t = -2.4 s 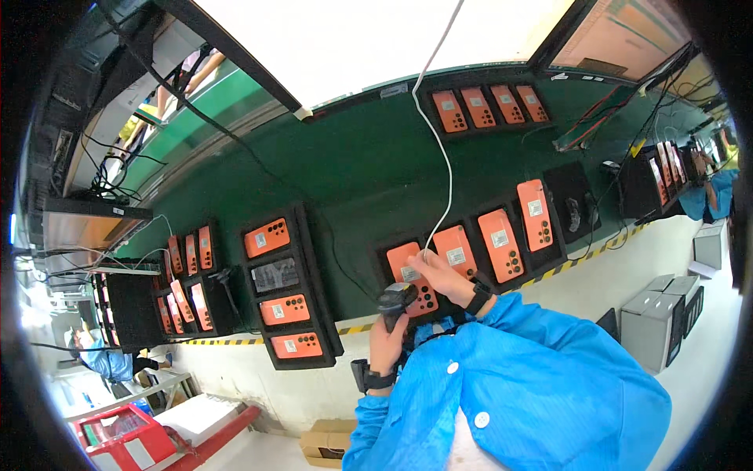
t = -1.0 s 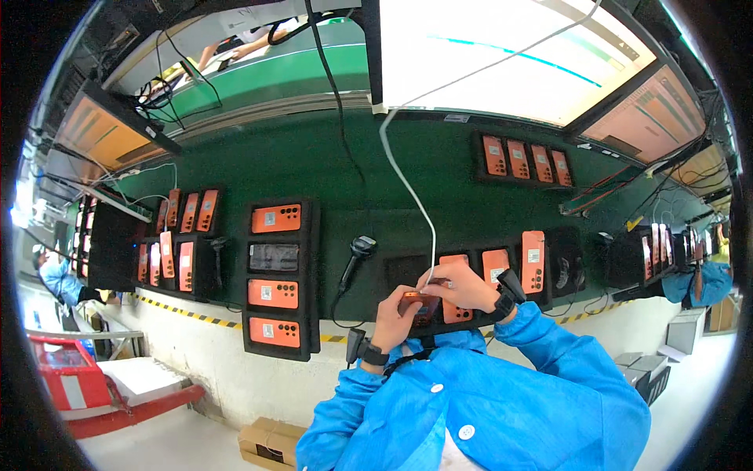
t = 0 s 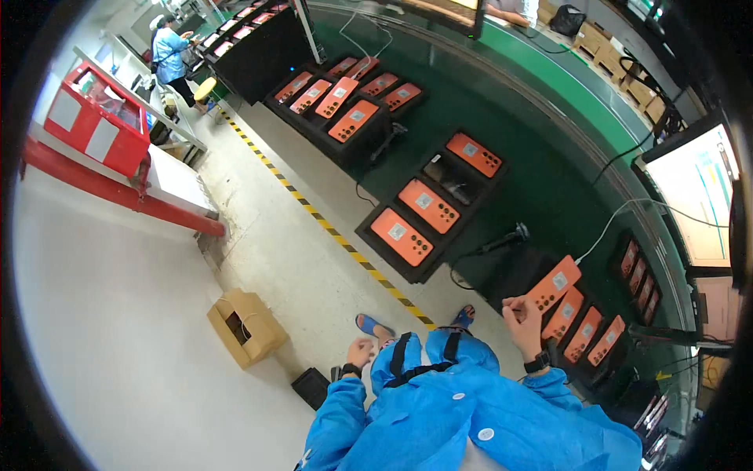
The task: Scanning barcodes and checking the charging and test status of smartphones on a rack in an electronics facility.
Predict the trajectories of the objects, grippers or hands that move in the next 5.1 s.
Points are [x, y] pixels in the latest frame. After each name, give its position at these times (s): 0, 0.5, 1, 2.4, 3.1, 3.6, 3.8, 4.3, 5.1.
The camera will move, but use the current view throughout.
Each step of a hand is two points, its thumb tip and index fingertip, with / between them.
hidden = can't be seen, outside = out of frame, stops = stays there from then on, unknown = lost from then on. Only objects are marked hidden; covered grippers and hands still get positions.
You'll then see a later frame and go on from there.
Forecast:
left hand: [371, 344]/[370, 339] [299, 320]/[301, 319] [238, 244]/[242, 245] [298, 107]/[295, 104] stops
right hand: [507, 309]/[513, 307] [347, 292]/[354, 274] [260, 183]/[267, 174] [348, 111]/[370, 111] stops

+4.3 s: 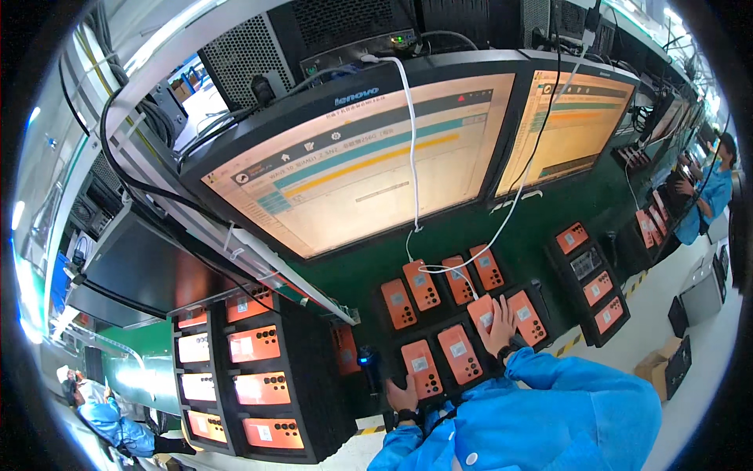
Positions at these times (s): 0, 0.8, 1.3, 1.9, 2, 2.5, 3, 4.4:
orange smartphone: [421, 284] [421, 284] [421, 284] [422, 288] [420, 291] [425, 299] [423, 299] [432, 234]
black foam tray of phones: [442, 287] [442, 287] [442, 287] [442, 287] [442, 287] [442, 287] [438, 290] [445, 231]
white USB cable: [416, 220] [416, 220] [416, 220] [468, 225] [469, 228] [462, 224] [453, 227] [451, 246]
left hand: [410, 377]/[390, 378] [410, 376]/[391, 377] [411, 376]/[391, 377] [419, 380]/[401, 381] [417, 382]/[400, 383] [416, 382]/[397, 382] [415, 383]/[398, 383] [394, 377]/[377, 378]

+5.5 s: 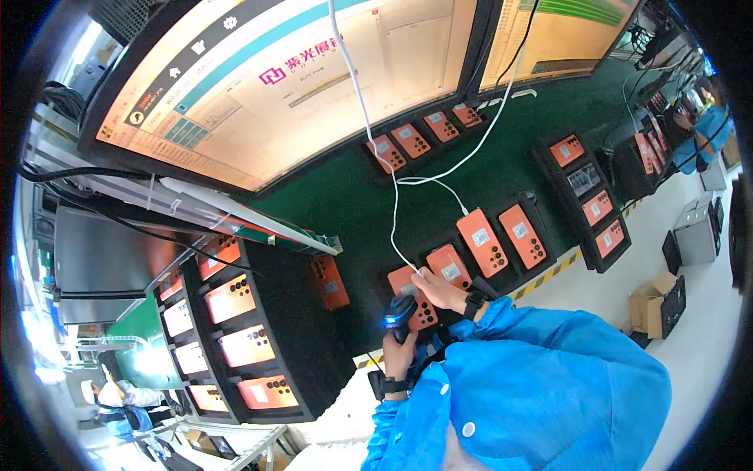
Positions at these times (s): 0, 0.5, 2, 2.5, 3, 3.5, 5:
black barcode scanner with blue light: [399, 317] [400, 317] [358, 291] stops
black barcode scanner: [537, 212] [537, 212] [537, 212] [537, 212] [537, 212] [537, 212] [484, 273]
white USB cable: [376, 151] [379, 147] [395, 142] [372, 130] [334, 163] [351, 156] [379, 138]
white USB cable: [485, 135] [485, 135] [485, 135] [485, 135] [489, 114] [512, 161] [524, 159]
left hand: [414, 331]/[410, 330] [414, 331]/[407, 329] [410, 305]/[402, 295] [407, 303]/[400, 292] [395, 285]/[383, 273] [374, 244]/[378, 251] [391, 254]/[390, 260]
right hand: [414, 276]/[419, 285] [410, 272]/[412, 281] [407, 286]/[405, 284] [409, 291]/[409, 283] [453, 212]/[458, 213] [497, 214]/[495, 214] [490, 289]/[493, 275]

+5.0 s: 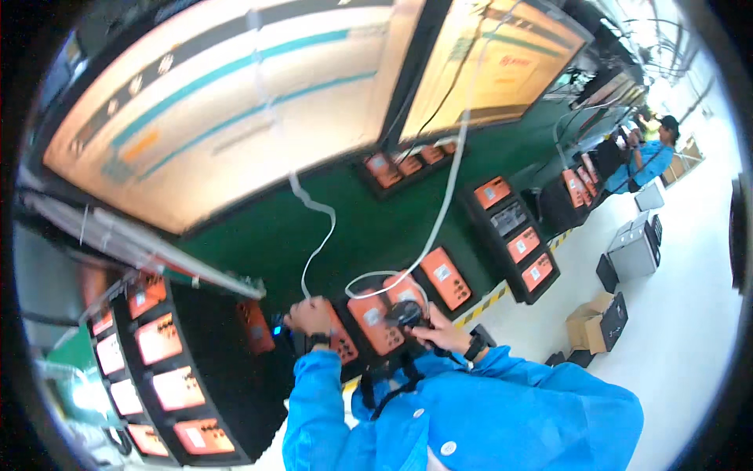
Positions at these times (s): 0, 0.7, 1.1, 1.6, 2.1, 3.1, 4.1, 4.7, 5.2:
orange smartphone: [573, 188] [573, 188] [573, 188] [573, 188] [573, 188] [573, 188] [573, 188] [565, 188] [556, 200]
orange smartphone: [375, 321] [375, 321] [373, 321] [379, 325] [390, 329] [379, 314] hidden hidden hidden
black barcode scanner: [408, 316] [408, 316] [456, 248] [462, 250] [467, 252] [467, 252] [467, 252] hidden hidden
white USB cable: [445, 206] [441, 193] [430, 202] [483, 170] [389, 204] [336, 200] hidden hidden hidden
left hand: [315, 299]/[314, 305] [342, 327]/[336, 320] [372, 330]/[357, 322] [375, 321]/[368, 313] [391, 325]/[386, 317] [468, 334]/[468, 332] [588, 259]/[587, 258] [561, 202]/[556, 193] [543, 180]/[537, 186]
right hand: [415, 331]/[417, 318] [415, 327]/[414, 310] [454, 262]/[456, 253] [453, 242]/[447, 248] [395, 311]/[392, 309] [503, 388]/[499, 390] [567, 310]/[563, 312] [599, 203]/[596, 204] [564, 163]/[563, 163]

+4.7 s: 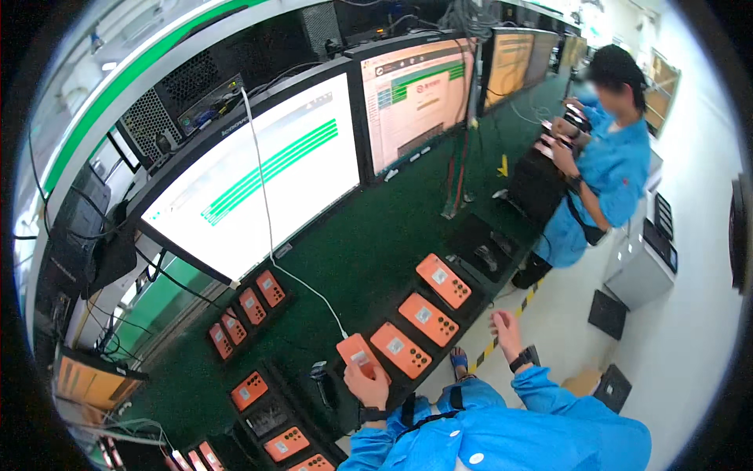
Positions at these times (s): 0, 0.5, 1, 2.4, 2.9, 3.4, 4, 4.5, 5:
orange smartphone: [360, 358] [367, 367] [372, 379] [364, 379] stops
orange smartphone: [428, 319] [428, 319] [428, 319] [428, 319] [428, 319] [427, 318] [433, 319] [415, 315] [412, 305]
black barcode scanner: hidden hidden [450, 259] [451, 314] [460, 256] [459, 261] stops
white USB cable: [273, 257] [273, 257] [255, 278] [292, 256] [282, 277] [265, 264] [284, 260] [275, 286] [320, 253]
black USB cable: hidden hidden hidden [441, 270] [464, 239] [448, 254] [418, 281] hidden hidden
left hand: [375, 369]/[361, 360] [347, 339]/[344, 346] [340, 356]/[342, 362] [403, 327]/[410, 331] [414, 321]/[411, 327] [419, 326]/[403, 327] [431, 325]/[422, 331] [395, 343]/[405, 340] [329, 392]/[316, 393]
right hand: [496, 317]/[492, 316] [418, 269]/[423, 266] [431, 270]/[435, 268] [461, 326]/[458, 314] [461, 271]/[464, 262] [451, 255]/[445, 260] [431, 305]/[428, 303] [397, 297]/[393, 290] [418, 314]/[424, 333]

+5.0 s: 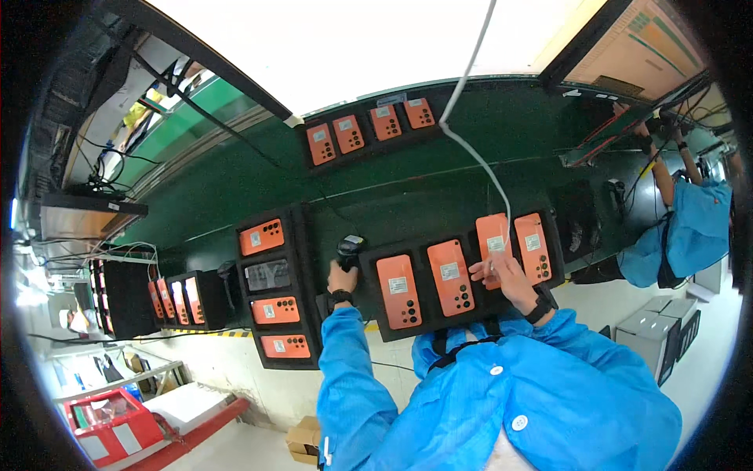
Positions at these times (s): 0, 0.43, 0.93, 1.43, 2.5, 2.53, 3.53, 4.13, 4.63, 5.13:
orange smartphone: [451, 278] [451, 278] [451, 278] [441, 281] [461, 291] [462, 291] [448, 274] [448, 259] stops
black barcode scanner: [347, 256] [400, 305] [431, 298] [341, 278] [343, 258] [343, 258] [343, 258] [343, 258] [343, 258] hidden
white USB cable: [445, 126] [408, 100] [389, 111] [401, 116] [350, 131] [351, 132] [366, 111] [377, 110] [377, 110] hidden
left hand: [349, 267]/[335, 261] [412, 317]/[403, 312] [445, 311]/[428, 304] [348, 287]/[337, 280] [461, 283]/[455, 272] [461, 283]/[455, 272] [449, 251]/[439, 243] [413, 301]/[412, 294] [375, 353]/[373, 348] [355, 390]/[360, 383]
right hand: [496, 252]/[486, 275] [475, 251]/[455, 256] [455, 254]/[446, 263] [437, 264]/[451, 259] [465, 274]/[460, 270] [465, 275]/[460, 270] [479, 254]/[478, 248] [514, 338]/[512, 341] [489, 309]/[486, 310] [463, 343]/[466, 344]

